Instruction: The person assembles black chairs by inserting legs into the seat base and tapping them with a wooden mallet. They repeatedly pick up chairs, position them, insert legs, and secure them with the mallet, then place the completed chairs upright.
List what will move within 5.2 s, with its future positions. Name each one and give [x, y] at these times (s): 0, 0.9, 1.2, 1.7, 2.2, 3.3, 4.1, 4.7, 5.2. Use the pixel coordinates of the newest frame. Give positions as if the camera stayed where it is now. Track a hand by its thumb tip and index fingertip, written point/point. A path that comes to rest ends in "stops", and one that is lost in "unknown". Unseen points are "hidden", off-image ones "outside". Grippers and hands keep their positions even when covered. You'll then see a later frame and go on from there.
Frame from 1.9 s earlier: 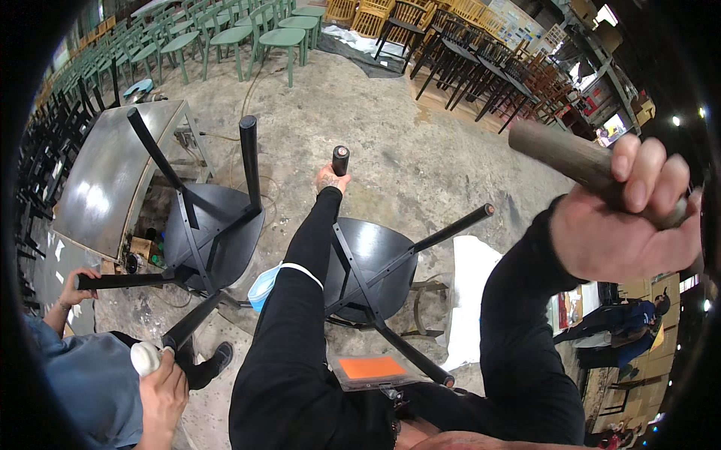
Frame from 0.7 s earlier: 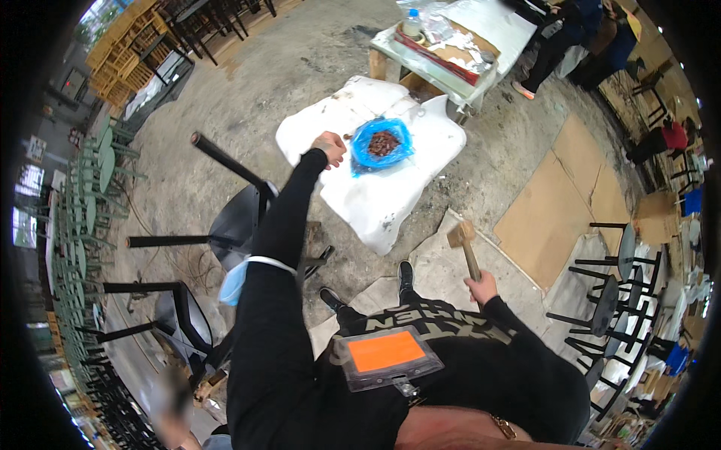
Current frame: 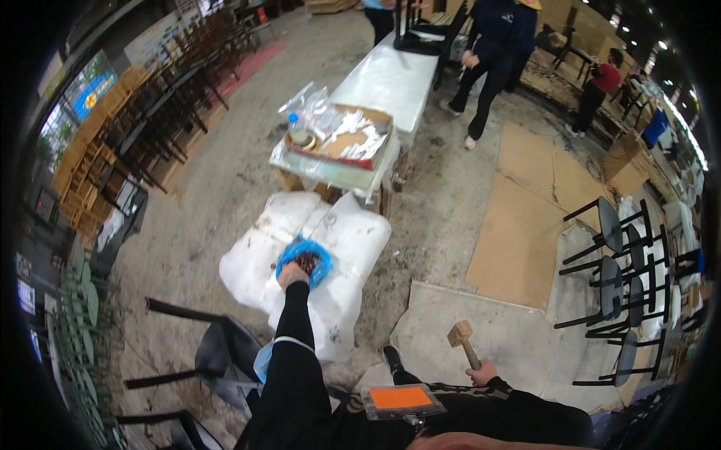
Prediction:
wooden mallet: [465, 343] [422, 281] [329, 303] [238, 405] outside outside outside stops
small brown chair foot glide: hidden [372, 303] [340, 356] [279, 444] outside outside hidden hidden hidden
left hand: [309, 260]/[297, 266] [361, 296]/[366, 303] [344, 346]/[351, 350] [285, 431]/[292, 430] outside outside stops
right hand: [466, 371]/[473, 372] [416, 325]/[423, 321] [352, 351]/[351, 341] [285, 433]/[282, 423] outside outside outside stops

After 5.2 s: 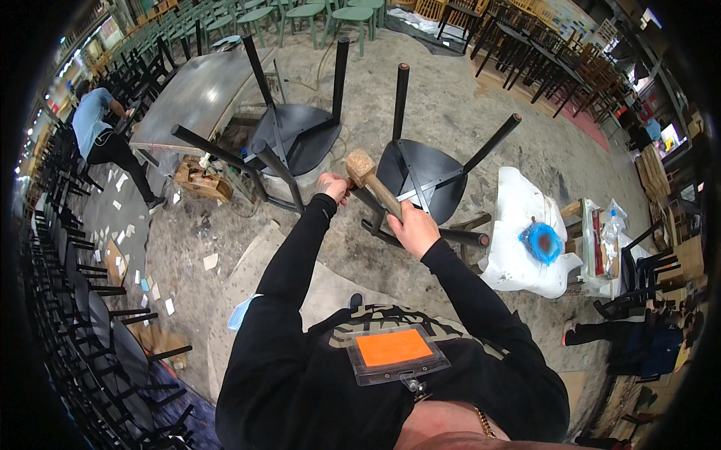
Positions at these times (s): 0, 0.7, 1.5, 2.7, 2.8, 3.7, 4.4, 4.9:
wooden mallet: [373, 183] [378, 189] [371, 184] [390, 176] [423, 182] [518, 246] stops
small brown chair foot glide: hidden hidden hidden [354, 177] [354, 177] [354, 177] [357, 178] [391, 86]
left hand: [350, 181]/[348, 187] [365, 205]/[349, 192] [380, 193]/[370, 185] [377, 192]/[368, 189] [380, 190]/[371, 186] [361, 188]/[347, 186] [378, 205]/[370, 190] [391, 148]/[388, 144]
right hand: [390, 216]/[405, 212] [395, 223]/[409, 219] [391, 218]/[405, 212] [415, 218]/[425, 209] [431, 225]/[440, 216] [513, 269]/[522, 264] [442, 235]/[455, 224] [478, 169]/[481, 172]

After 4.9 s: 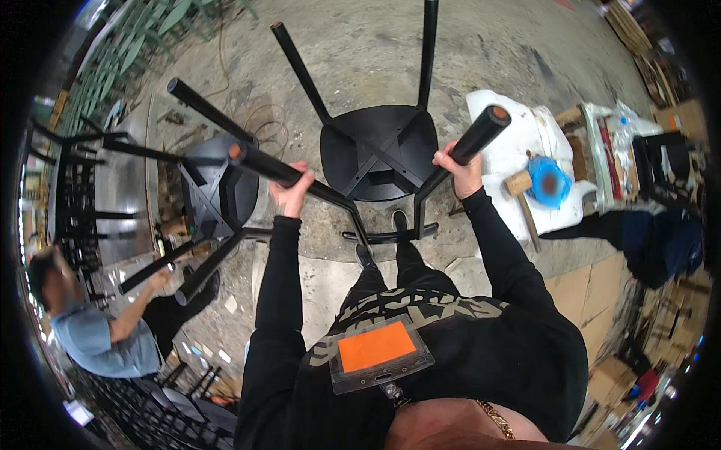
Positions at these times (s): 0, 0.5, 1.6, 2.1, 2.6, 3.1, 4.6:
black wooden chair: [379, 154] [380, 138] [577, 407] [563, 439] [561, 405] [596, 387] [600, 362]
left hand: [310, 172]/[304, 168] [394, 237]/[365, 222] [441, 341]/[439, 341] [587, 385]/[595, 378] [611, 386]/[618, 379] [635, 359]/[640, 354] [623, 358]/[623, 356]
right hand: [437, 154]/[444, 155] [396, 63]/[404, 59] unknown

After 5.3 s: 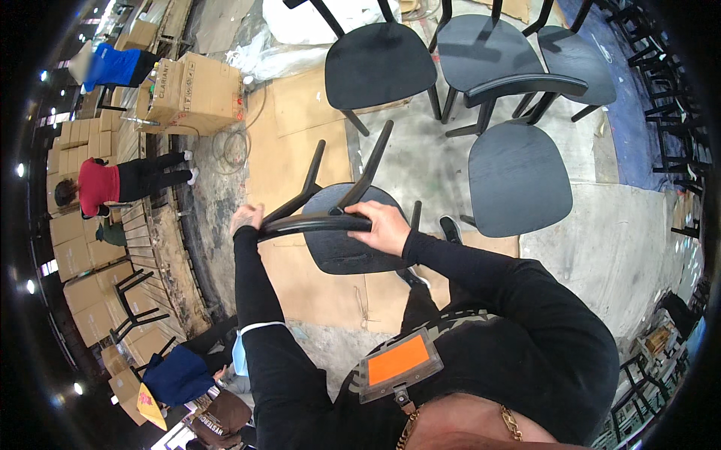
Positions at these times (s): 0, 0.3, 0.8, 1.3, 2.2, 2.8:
black wooden chair: [355, 231] [351, 234] [363, 224] [369, 181] [376, 176] [393, 206]
left hand: [262, 204]/[252, 210] [264, 224]/[256, 210] [282, 177]/[280, 162] [328, 172]/[324, 155] [390, 209]/[394, 216] [404, 237]/[410, 234]
right hand: [353, 233]/[350, 208] [353, 212]/[352, 192] [390, 153]/[389, 133] [462, 280]/[470, 269] [518, 363]/[520, 360] [515, 377]/[515, 375]

